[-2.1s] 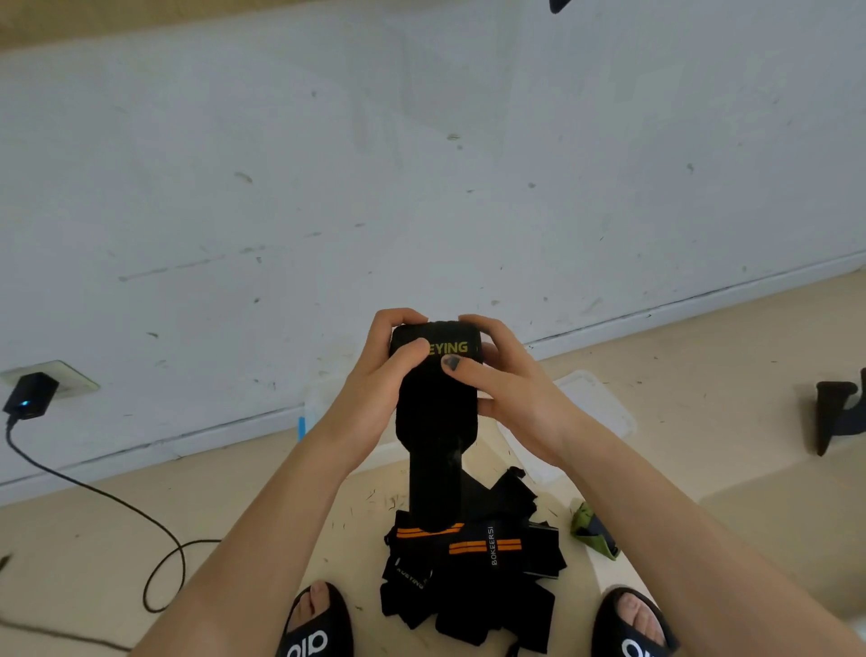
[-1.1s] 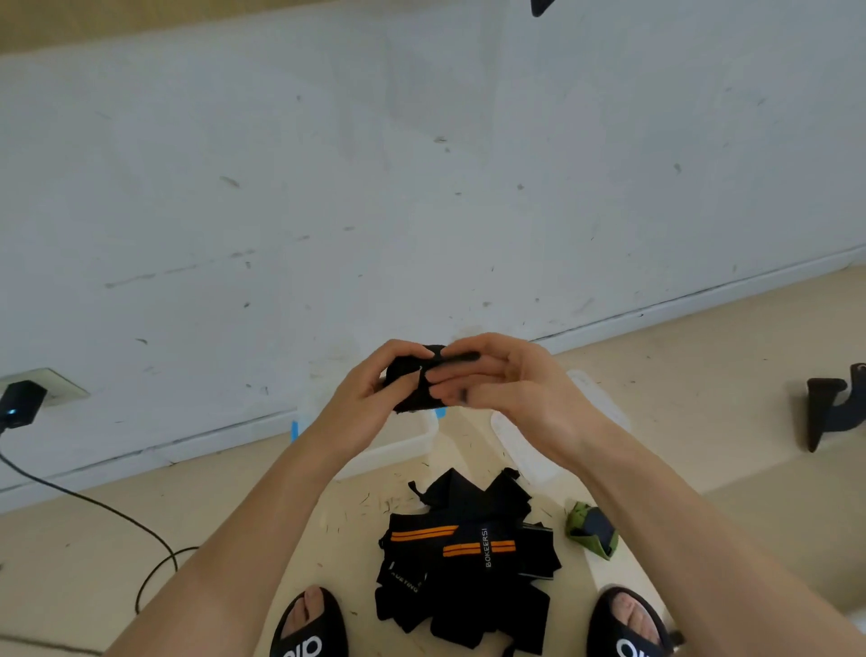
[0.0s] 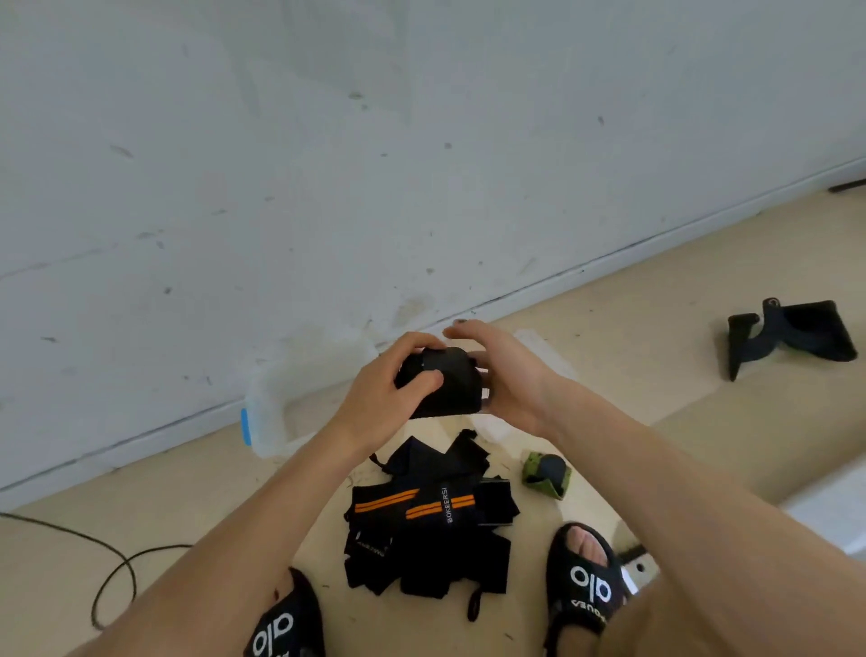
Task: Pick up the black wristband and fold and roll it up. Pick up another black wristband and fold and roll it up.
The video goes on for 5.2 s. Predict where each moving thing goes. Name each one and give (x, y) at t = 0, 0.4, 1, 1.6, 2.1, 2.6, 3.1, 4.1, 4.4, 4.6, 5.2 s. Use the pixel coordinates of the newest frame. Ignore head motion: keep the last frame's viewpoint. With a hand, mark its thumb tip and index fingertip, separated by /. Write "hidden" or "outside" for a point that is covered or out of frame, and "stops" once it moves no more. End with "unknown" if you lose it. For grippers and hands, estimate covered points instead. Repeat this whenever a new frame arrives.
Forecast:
black wristband with yellow lettering: (447, 381) (479, 408) (574, 435) (582, 464) stops
black wrist wrap with orange stripes: (426, 505) (426, 505) (449, 496) (422, 461) (371, 496) (351, 503) (433, 428) (449, 391) stops
black wristband with large white X logo: (386, 545) (386, 545) (386, 545) (386, 545) (386, 545) (386, 545) (386, 545) (386, 545) (386, 545) (386, 545) (391, 522)
left hand: (437, 370)/(449, 348) (479, 396)/(482, 398) (453, 512)/(444, 479) (418, 444)/(409, 450) (388, 453)/(358, 469) (347, 476)/(332, 484) (351, 414)/(351, 399) (374, 450)/(390, 406) (369, 452)/(382, 408) (358, 458)/(371, 411) (347, 472)/(364, 429)
right hand: (451, 336)/(437, 345) (474, 444)/(482, 411) (559, 447)/(590, 449) (506, 424)/(505, 413) (376, 434)/(414, 468) (380, 437)/(425, 468) (435, 418)/(438, 431) (433, 488)/(438, 477) (413, 539)/(424, 516) (419, 528)/(425, 519) (397, 532)/(407, 495)

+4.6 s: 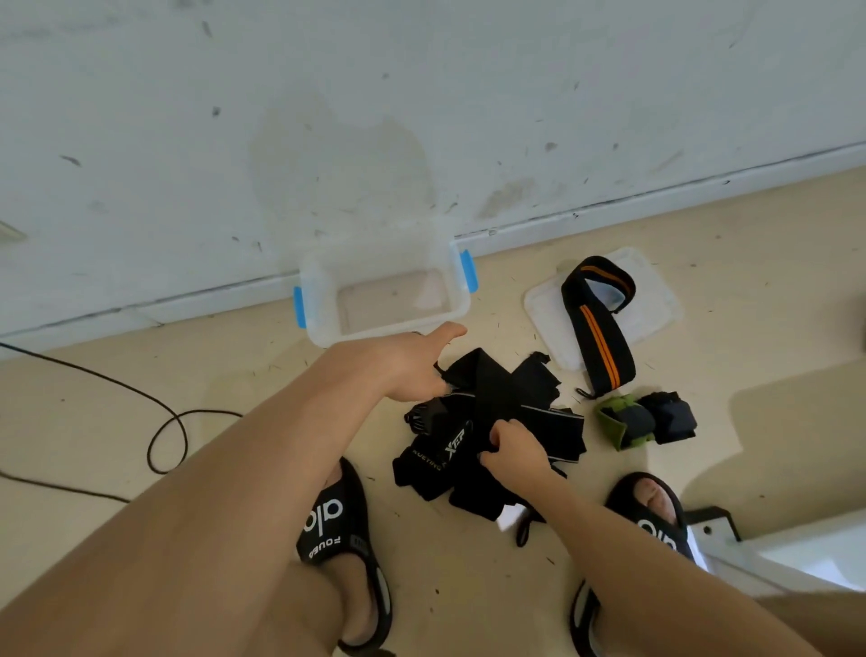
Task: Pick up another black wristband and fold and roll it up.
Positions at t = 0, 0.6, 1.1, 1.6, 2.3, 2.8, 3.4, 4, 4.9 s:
black wristband with large white X logo: (455, 443) (454, 439) (462, 418) (523, 396) (539, 341) (540, 335) (489, 454) (391, 514) (400, 501)
black wristband with grey tab: (421, 470) (421, 470) (421, 470) (421, 470) (421, 470) (421, 470) (421, 470) (474, 470) (514, 402)
left hand: (444, 377)/(461, 321) (431, 393)/(451, 342) (415, 418)/(471, 361) (490, 423)/(515, 362) (436, 348)/(451, 310) (457, 305)/(404, 325) (476, 386)/(430, 387) (430, 500)/(381, 487) (429, 437)/(388, 414)
right hand: (483, 451)/(490, 444) (459, 451)/(471, 414) (485, 419)/(460, 408) (532, 367)/(503, 348) (596, 362)/(583, 350) (632, 362)/(629, 361) (538, 524)/(526, 514) (467, 480)/(486, 464) (531, 378)/(522, 381)

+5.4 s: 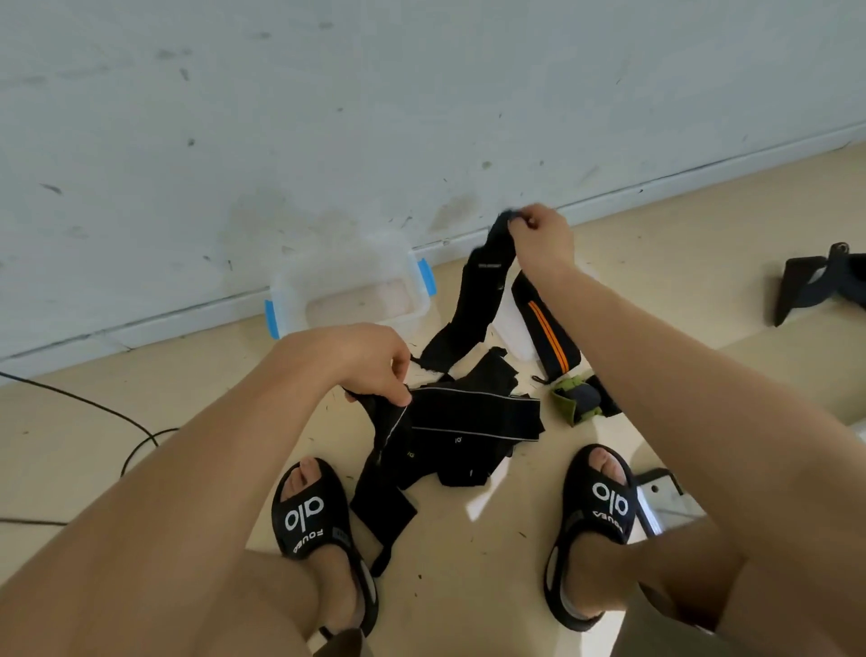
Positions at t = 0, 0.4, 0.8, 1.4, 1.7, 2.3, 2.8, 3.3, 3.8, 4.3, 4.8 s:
black wristband with large white X logo: (384, 471) (380, 473) (369, 478) (371, 491) stops
black wristband with grey tab: (480, 291) (475, 325) (475, 325) (475, 325) (475, 325) (475, 325) (475, 325) (475, 325) (475, 325) (475, 318) (487, 337)
black wristband with grey tab: (468, 461) (468, 461) (456, 455) (479, 445) (499, 452) (601, 462) (572, 474) (609, 424) (603, 349) (603, 302) (618, 263)
left hand: (409, 398)/(392, 387) (404, 393)/(391, 386) (387, 380)/(385, 368) (425, 447)/(437, 398) (449, 477)/(483, 388) (472, 389)/(454, 396) (506, 409)/(493, 408) (506, 366)/(492, 384) (503, 331)/(496, 327) (512, 351)/(501, 334) (512, 300)/(512, 301)
right hand: (519, 222)/(509, 221) (488, 415)/(483, 414) (459, 464)/(469, 452) (474, 441)/(476, 416) (494, 431)/(483, 416) (573, 403)/(554, 396) (551, 419)/(529, 412) (559, 389)/(539, 389) (566, 330)/(560, 336) (577, 314)/(565, 307) (576, 269)/(562, 263)

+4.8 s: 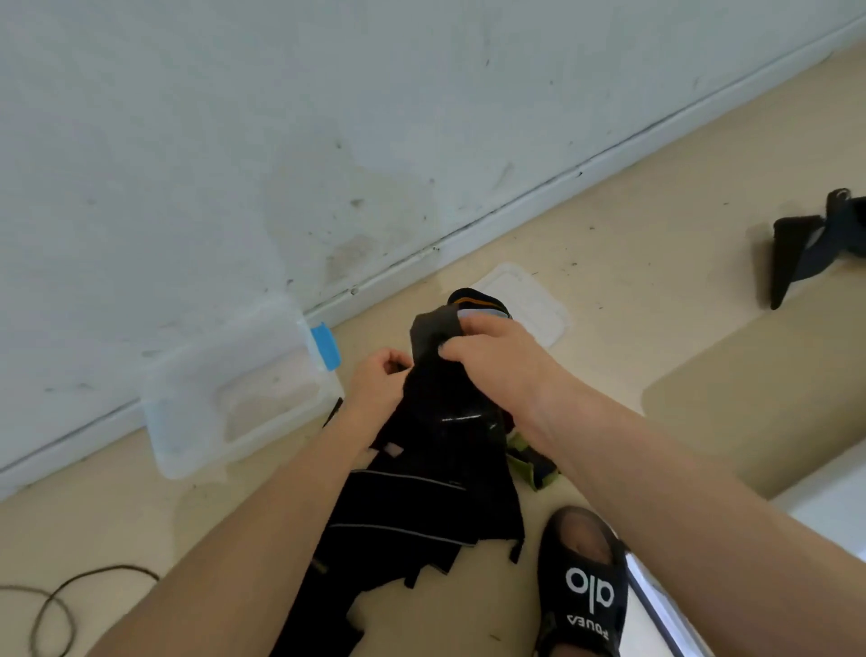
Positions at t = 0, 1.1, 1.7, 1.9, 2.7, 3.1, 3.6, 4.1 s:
black wristband with grey tab: (402, 413) (166, 560) (264, 497) (263, 491) (257, 438) (280, 450) (242, 455) (268, 432)
black wristband with grey tab: (453, 393) (291, 510) (146, 374) (97, 371) (30, 422) (33, 397) (66, 479) (92, 436)
left hand: (415, 370)/(417, 369) outside (146, 469)/(172, 516) (109, 417)/(158, 455) (4, 377)/outside outside (23, 380)/(59, 342) (14, 367)/(54, 314)
right hand: (449, 355)/(431, 346) (236, 368)/(264, 376) (113, 280)/(108, 290) (118, 280)/(198, 228) (126, 362)/(140, 388) (155, 358)/(122, 373) (118, 375)/(85, 386) (128, 342)/(101, 363)

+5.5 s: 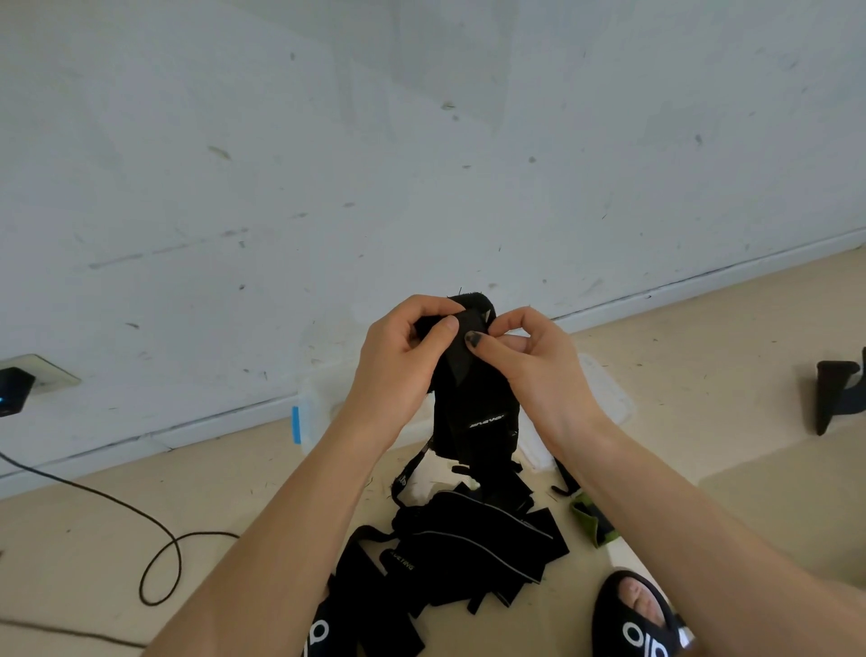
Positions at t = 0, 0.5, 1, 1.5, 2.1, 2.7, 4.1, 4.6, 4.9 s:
black wristband with grey tab: (482, 404) (475, 399) (474, 399) (476, 398) (478, 394) (471, 386) (476, 379) (477, 385) (463, 384)
black wristband with grey tab: (445, 379) (436, 384) (439, 307) (442, 306) (443, 312) hidden hidden hidden hidden
left hand: (447, 319)/(461, 310) (441, 314)/(453, 300) (450, 309)/(453, 285) (453, 310)/(457, 285) (463, 319)/(457, 281) (446, 305)/(445, 276) (458, 340)/(466, 328) (464, 338)/(465, 330) (462, 353)/(459, 338)
right hand: (475, 335)/(488, 337) (471, 326)/(489, 334) (470, 317)/(485, 362) (487, 304)/(464, 324) (490, 311)/(463, 318) (485, 316)/(457, 320) (486, 326)/(483, 324) (489, 328)/(484, 317) (490, 337)/(497, 303)

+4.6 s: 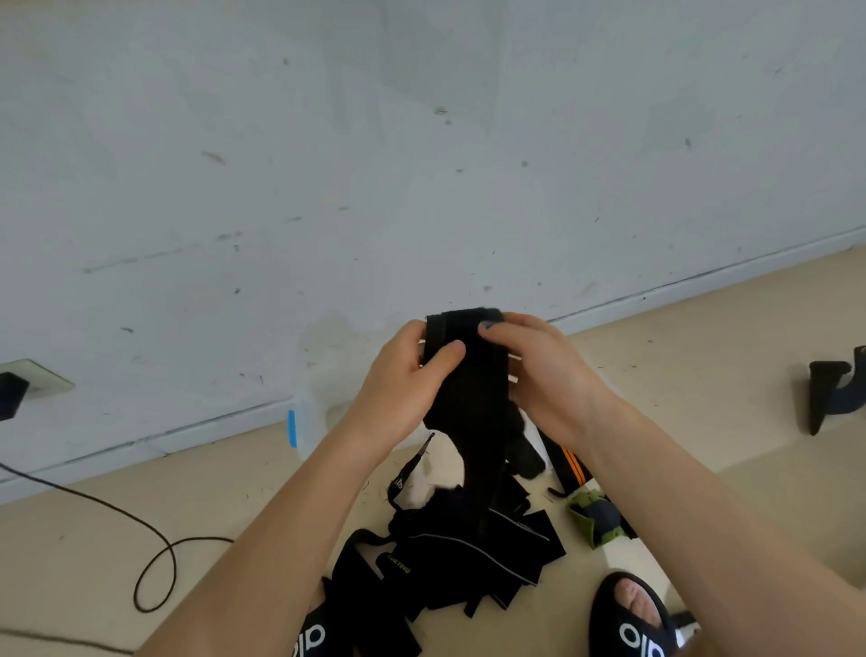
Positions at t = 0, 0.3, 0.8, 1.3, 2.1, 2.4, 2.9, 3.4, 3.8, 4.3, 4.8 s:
black wristband with grey tab: (470, 386) (456, 386) (483, 388) (462, 384) (459, 372) (464, 376) (454, 382) (452, 386) (456, 389) stops
left hand: (457, 339)/(458, 332) (455, 354)/(452, 339) (455, 352)/(449, 341) (449, 364)/(445, 320) (428, 315)/(438, 346) (440, 321)/(447, 341) (436, 326)/(442, 319) (434, 322)/(452, 312) (437, 331)/(459, 330) (443, 330)/(458, 314) (441, 336)/(456, 325)
right hand: (481, 330)/(477, 319) (482, 339)/(490, 305) (485, 341)/(491, 302) (475, 359)/(477, 317) (470, 332)/(471, 319) (475, 317)/(467, 338) (464, 327)/(457, 326) (467, 325)/(455, 315) (467, 330)/(463, 323) (473, 329)/(462, 329) (467, 323)/(458, 323)

